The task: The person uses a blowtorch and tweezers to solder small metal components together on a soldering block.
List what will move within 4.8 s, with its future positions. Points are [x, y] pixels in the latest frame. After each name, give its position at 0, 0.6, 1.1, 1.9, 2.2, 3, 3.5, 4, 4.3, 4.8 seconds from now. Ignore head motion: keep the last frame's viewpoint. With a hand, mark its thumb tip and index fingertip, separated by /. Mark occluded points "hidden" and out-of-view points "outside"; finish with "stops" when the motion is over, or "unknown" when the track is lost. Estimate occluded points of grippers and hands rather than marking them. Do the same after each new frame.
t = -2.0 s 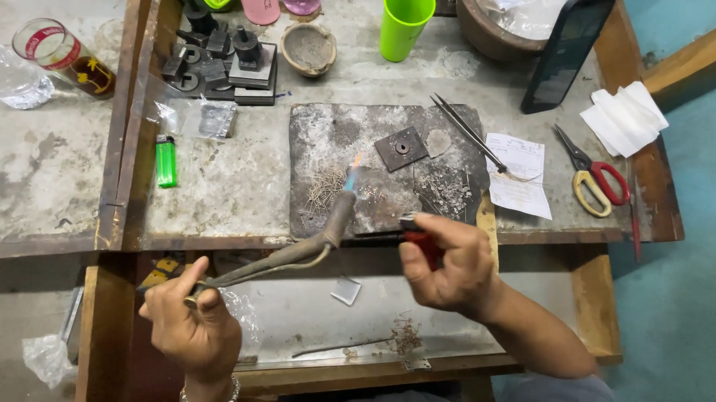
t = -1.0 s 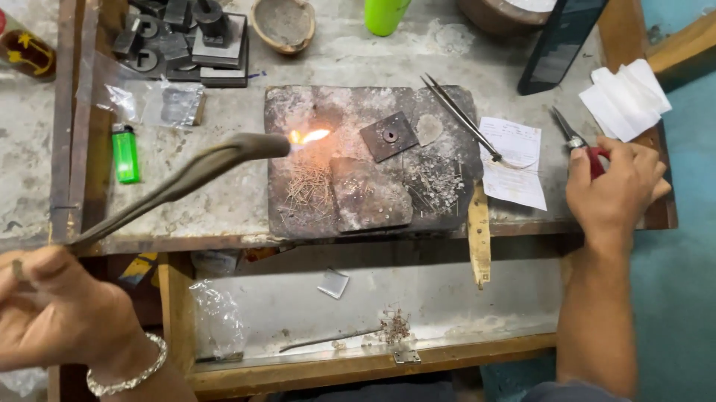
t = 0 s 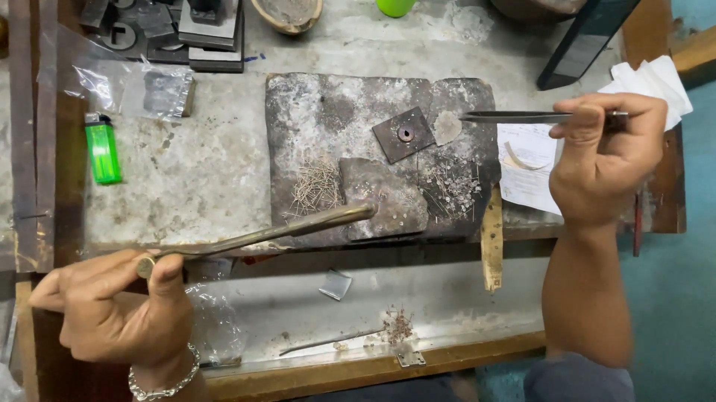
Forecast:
brass blowtorch: [263, 236] [267, 250] [275, 255] [270, 258] [268, 257] [276, 255] [276, 254] [268, 252] [273, 252] [278, 249]
long metal tweezers: [545, 117] [522, 246] [458, 269] [450, 265] stops
left hand: [176, 256]/[145, 265] [144, 249]/[159, 269] [158, 253]/[168, 268] [163, 269]/[146, 274] [162, 268]/[150, 272] [175, 267]/[156, 270] [177, 266]/[162, 264] [165, 265]/[151, 266] [173, 261]/[159, 266] [178, 261]/[164, 262]
right hand: [584, 106]/[587, 103] [503, 243]/[525, 246] [449, 278]/[473, 276] [443, 277]/[465, 275] [441, 276]/[463, 276] [439, 276]/[463, 277] [437, 275]/[461, 276] [436, 273]/[458, 273] stops

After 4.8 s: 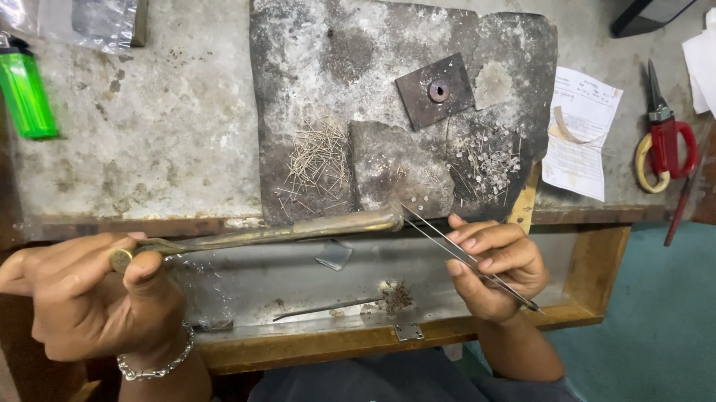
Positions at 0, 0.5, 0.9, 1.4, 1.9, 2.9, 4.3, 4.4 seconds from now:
brass blowtorch: [271, 234] [271, 239] [265, 238] [259, 236] [257, 228] [269, 219] [281, 219] [275, 224]
long metal tweezers: [470, 259] [470, 262] [472, 259] [469, 245] [464, 246] [474, 248] [477, 265] [474, 250]
left hand: [139, 259]/[126, 251] [140, 262]/[121, 254] [126, 262]/[114, 252] [126, 261]/[114, 252] [128, 253]/[114, 249] [144, 238]/[134, 239] [175, 237]/[158, 243] [162, 242]/[144, 249]
right hand: [454, 265]/[483, 268] [456, 266]/[486, 270] [461, 267]/[491, 269] [456, 249]/[489, 257] [450, 252]/[480, 258] [463, 254]/[492, 260] [461, 268]/[488, 274] [462, 259]/[489, 260]

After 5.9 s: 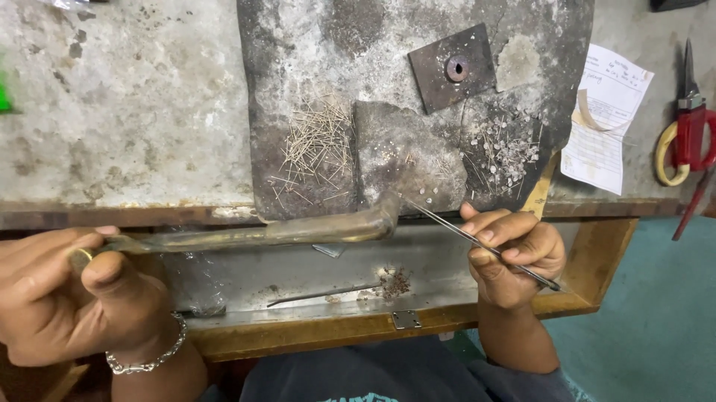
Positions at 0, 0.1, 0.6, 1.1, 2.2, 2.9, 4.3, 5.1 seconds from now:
brass blowtorch: [248, 236] [257, 238] [269, 236] [271, 231] [258, 231] [244, 229] [286, 229] [284, 233]
long metal tweezers: [484, 246] [485, 246] [486, 249] [486, 249] [484, 249] [482, 248] [491, 253] [497, 259]
left hand: [105, 264]/[101, 244] [119, 263]/[108, 242] [126, 258]/[116, 242] [130, 253]/[118, 241] [115, 255]/[113, 240] [100, 258]/[91, 239] [161, 245]/[141, 237] [156, 250]/[139, 238]

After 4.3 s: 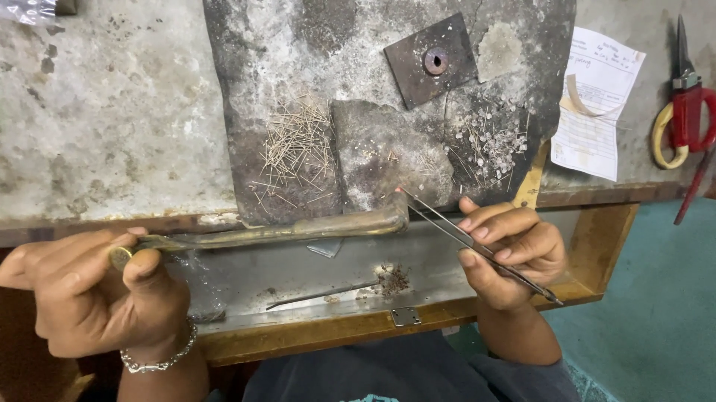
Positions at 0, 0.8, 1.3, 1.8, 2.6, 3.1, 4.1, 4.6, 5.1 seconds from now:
brass blowtorch: [272, 233] [271, 237] [269, 236] [271, 235] [250, 236] [244, 235] [261, 226] [264, 226] [277, 237]
long metal tweezers: [481, 248] [487, 254] [485, 253] [489, 250] [492, 244] [475, 231] [490, 247] [487, 240] [482, 238]
left hand: [142, 257]/[125, 249] [139, 262]/[125, 250] [137, 260]/[124, 250] [143, 262]/[126, 249] [120, 272]/[116, 259] [110, 273]/[114, 267] [124, 260]/[108, 255] [132, 257]/[118, 251] [145, 266]/[127, 250]
right hand: [470, 255]/[503, 257] [472, 260]/[506, 260] [470, 258]/[503, 257] [473, 255]/[508, 257] [482, 254]/[517, 254] [465, 240]/[500, 248] [477, 256]/[515, 260] [477, 250]/[507, 254] [475, 248]/[506, 255]

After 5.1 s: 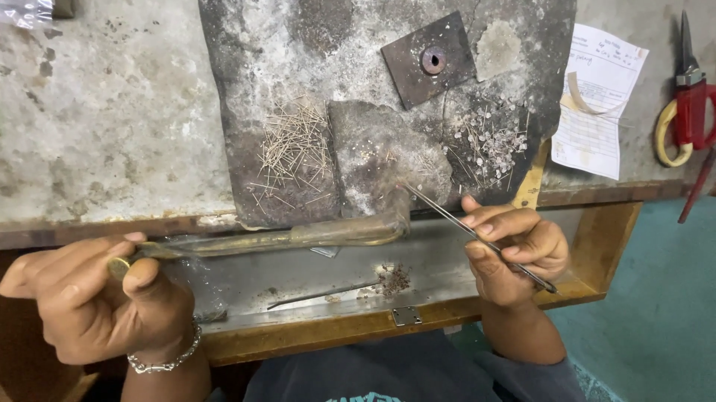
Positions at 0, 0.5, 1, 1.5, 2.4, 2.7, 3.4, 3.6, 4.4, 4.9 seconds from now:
brass blowtorch: [274, 239] [258, 244] [262, 240] [271, 238] [273, 234] [273, 234] [272, 235] [254, 234] [250, 234] [282, 236]
long metal tweezers: [481, 239] [480, 240] [484, 245] [484, 246] [484, 246] [484, 246] [485, 247] [480, 243] [477, 247] [499, 247]
left hand: [142, 270]/[125, 254] [131, 275]/[133, 257] [137, 267]/[115, 252] [147, 261]/[128, 248] [145, 257]/[130, 246] [145, 257]/[130, 248] [144, 258]/[127, 248] [126, 268]/[113, 245] [116, 266]/[98, 252] [160, 258]/[140, 247]
right hand: [474, 249]/[504, 256] [476, 256]/[508, 257] [477, 256]/[507, 257] [473, 257]/[507, 258] [473, 257]/[505, 258] [474, 255]/[504, 258] [474, 257]/[507, 258] [475, 257]/[506, 258] [472, 264]/[505, 262] [495, 256]/[528, 260]

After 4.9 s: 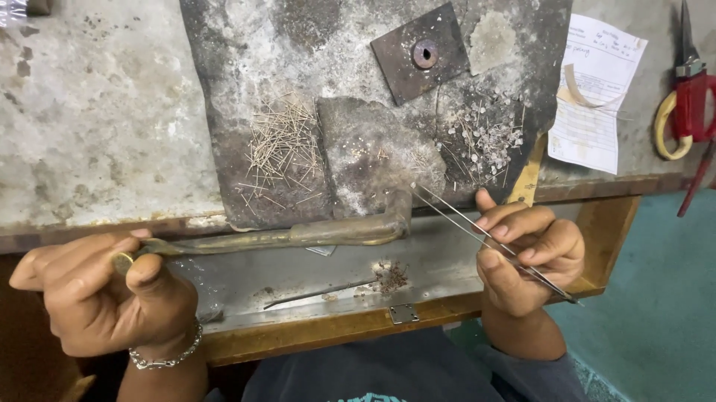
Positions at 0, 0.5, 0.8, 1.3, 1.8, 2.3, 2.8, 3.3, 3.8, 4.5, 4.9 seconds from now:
brass blowtorch: [274, 237] [278, 234] [281, 233] [274, 234] [236, 236] [241, 233] [267, 224] [264, 221] [274, 221] [282, 235] [273, 241]
long metal tweezers: [496, 245] [488, 244] [488, 243] [487, 239] [482, 232] [473, 224] [487, 235] [484, 236] [493, 242] [490, 245] [482, 245]
left hand: [146, 263]/[127, 251] [155, 256]/[136, 244] [159, 252]/[139, 243] [145, 261]/[128, 250] [107, 279]/[123, 266] [112, 270]/[111, 249] [137, 256]/[116, 247] [136, 255]/[115, 246] [148, 255]/[126, 244] [161, 260]/[140, 244] [152, 271]/[127, 261]
right hand: [491, 254]/[525, 258] [477, 255]/[512, 255] [479, 254]/[518, 255] [478, 252]/[516, 253] [470, 242]/[503, 247] [464, 231]/[497, 243] [473, 243]/[509, 251] [471, 242]/[500, 253] [480, 255]/[513, 260] [486, 257]/[517, 262] [481, 257]/[509, 262]

